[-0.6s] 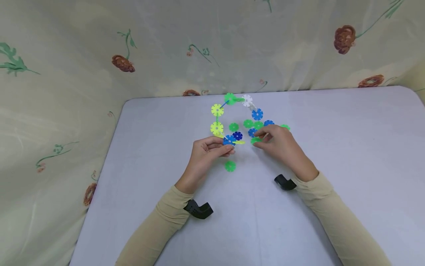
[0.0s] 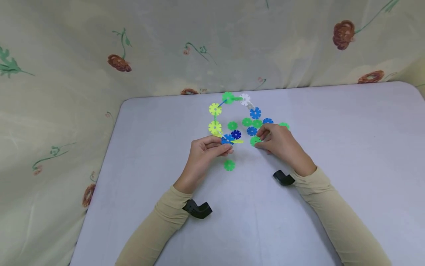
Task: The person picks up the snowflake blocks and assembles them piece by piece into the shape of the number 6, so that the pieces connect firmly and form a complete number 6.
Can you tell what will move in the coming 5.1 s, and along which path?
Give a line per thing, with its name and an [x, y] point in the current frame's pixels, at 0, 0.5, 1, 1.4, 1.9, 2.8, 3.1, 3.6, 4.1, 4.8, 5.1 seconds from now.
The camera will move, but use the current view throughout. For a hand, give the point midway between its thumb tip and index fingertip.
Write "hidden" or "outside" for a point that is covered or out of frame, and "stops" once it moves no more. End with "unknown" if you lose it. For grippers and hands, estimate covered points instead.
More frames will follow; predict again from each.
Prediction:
curved chain of snowflake blocks: [232, 118] [231, 116] [230, 115] [230, 116] [229, 116] [231, 115] [228, 117] [226, 117] [223, 115] stops
yellow snowflake block: [238, 141] [237, 140] [236, 139] [236, 140] [234, 142] [232, 138] [226, 141] [223, 139] [219, 137] stops
green snowflake block: [255, 141] [249, 139] [246, 139] [246, 139] [243, 142] [241, 141] [235, 142] [232, 141] [229, 138] stops
right hand: [258, 141] [253, 138] [251, 139] [250, 139] [248, 141] [246, 140] [240, 142] [237, 143] [233, 157] [234, 164] [234, 164]

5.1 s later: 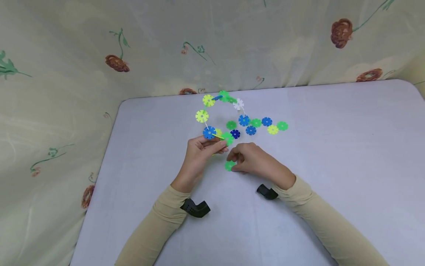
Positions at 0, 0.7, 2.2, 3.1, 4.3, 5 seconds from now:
curved chain of snowflake blocks: [221, 115] [221, 115] [229, 119] [233, 119] [230, 116] [229, 115]
yellow snowflake block: [218, 137] [218, 136] [219, 137] [219, 131] [215, 130] [214, 129]
green snowflake block: [230, 166] [237, 145] [235, 142] [233, 142] [230, 139] [230, 138]
yellow snowflake block: [272, 129] [272, 129] [272, 129] [272, 129] [273, 129] [260, 127]
right hand: [233, 164] [241, 145] [240, 142] [238, 143] [273, 130] [263, 126]

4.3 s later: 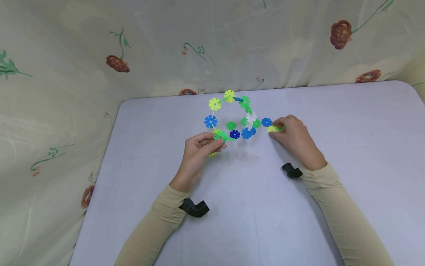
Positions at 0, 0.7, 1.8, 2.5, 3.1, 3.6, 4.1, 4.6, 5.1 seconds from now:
yellow snowflake block: [215, 130] [214, 129] [215, 131] [216, 132] [216, 129] [216, 125] [213, 126] [211, 123] [210, 122]
green snowflake block: [221, 136] [220, 136] [222, 137] [221, 138] [220, 137] [218, 135] [216, 135] [213, 132] [212, 131]
green snowflake block: [230, 139] [230, 138] [230, 140] [229, 141] [228, 140] [225, 139] [224, 140] [221, 137] [219, 136]
yellow snowflake block: [273, 129] [260, 127] [240, 140] [238, 142] [237, 143] [234, 142] [231, 143] [228, 141] [227, 140]
right hand: [272, 130] [263, 127] [244, 140] [242, 143] [242, 142] [240, 143] [237, 143] [246, 138] [274, 123]

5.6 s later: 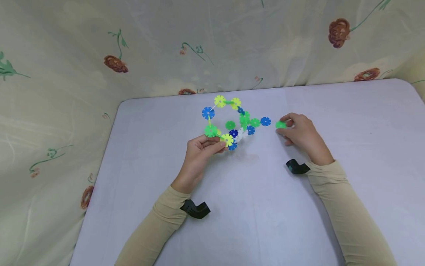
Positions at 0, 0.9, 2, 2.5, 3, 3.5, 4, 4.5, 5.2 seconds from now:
green snowflake block: [281, 126] [280, 131] [285, 135] [285, 137] [283, 135] [251, 133] [239, 139] [237, 141] [235, 143]
right hand: [279, 127] [278, 133] [281, 137] [285, 139] [284, 137] [256, 136] [245, 141] [243, 143] [241, 144]

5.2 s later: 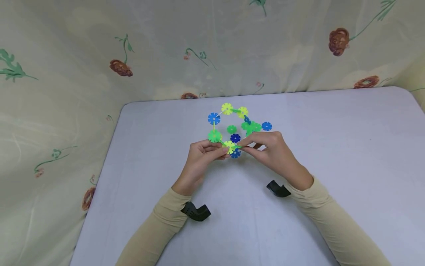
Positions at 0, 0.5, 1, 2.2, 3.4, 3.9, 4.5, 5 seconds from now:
curved chain of snowflake blocks: [231, 127] [232, 125] [219, 116] [228, 114] [228, 115] [228, 115] [222, 118] [222, 118]
yellow snowflake block: [214, 127] [216, 122] [201, 115] stops
green snowflake block: [214, 137] [214, 131] [202, 124] [205, 129] [205, 128] [205, 128] [203, 126] [202, 126]
green snowflake block: [222, 143] [220, 137] hidden [212, 135] [212, 134] stops
yellow snowflake block: [228, 147] [226, 143] [215, 135] [220, 139] [220, 139] [220, 139] [217, 138] [216, 137]
green snowflake block: [238, 147] [235, 145] [225, 135] [230, 139] [230, 139] [229, 139] stops
left hand: [230, 147] [230, 145] [221, 139] [225, 142] [225, 141] stops
right hand: [243, 148] [240, 146] [239, 146] [247, 137] [250, 137] [250, 137] [254, 139] [252, 136]

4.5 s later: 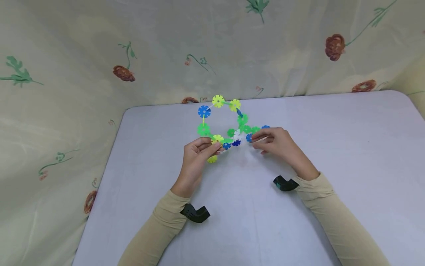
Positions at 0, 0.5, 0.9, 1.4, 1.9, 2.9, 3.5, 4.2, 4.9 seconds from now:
curved chain of snowflake blocks: [222, 121] [222, 121] [222, 121] [223, 122] [226, 124] [226, 124] [223, 124] [222, 122] [208, 117]
yellow snowflake block: [204, 120] [203, 120] [203, 120] [204, 121] [207, 123] [208, 123] [205, 124] [207, 113] [192, 108]
green snowflake block: [204, 129] [203, 129] [203, 129] [204, 130] [207, 131] [208, 132] [205, 133] [204, 121] [188, 115]
yellow snowflake block: [217, 140] [217, 140] [217, 140] [218, 140] [221, 142] [220, 143] [218, 142] [210, 137] [196, 131]
green snowflake block: [228, 141] [227, 140] [227, 140] [229, 141] [230, 143] [230, 144] [227, 144] [219, 140] [205, 134]
blue snowflake block: [250, 137] [251, 138] [252, 143] [246, 139] [242, 142] [240, 144] [236, 145] [227, 142] [213, 136]
right hand: [254, 142] [252, 139] [255, 141] [249, 139] [246, 141] [244, 144] [241, 144] [232, 143] [222, 150]

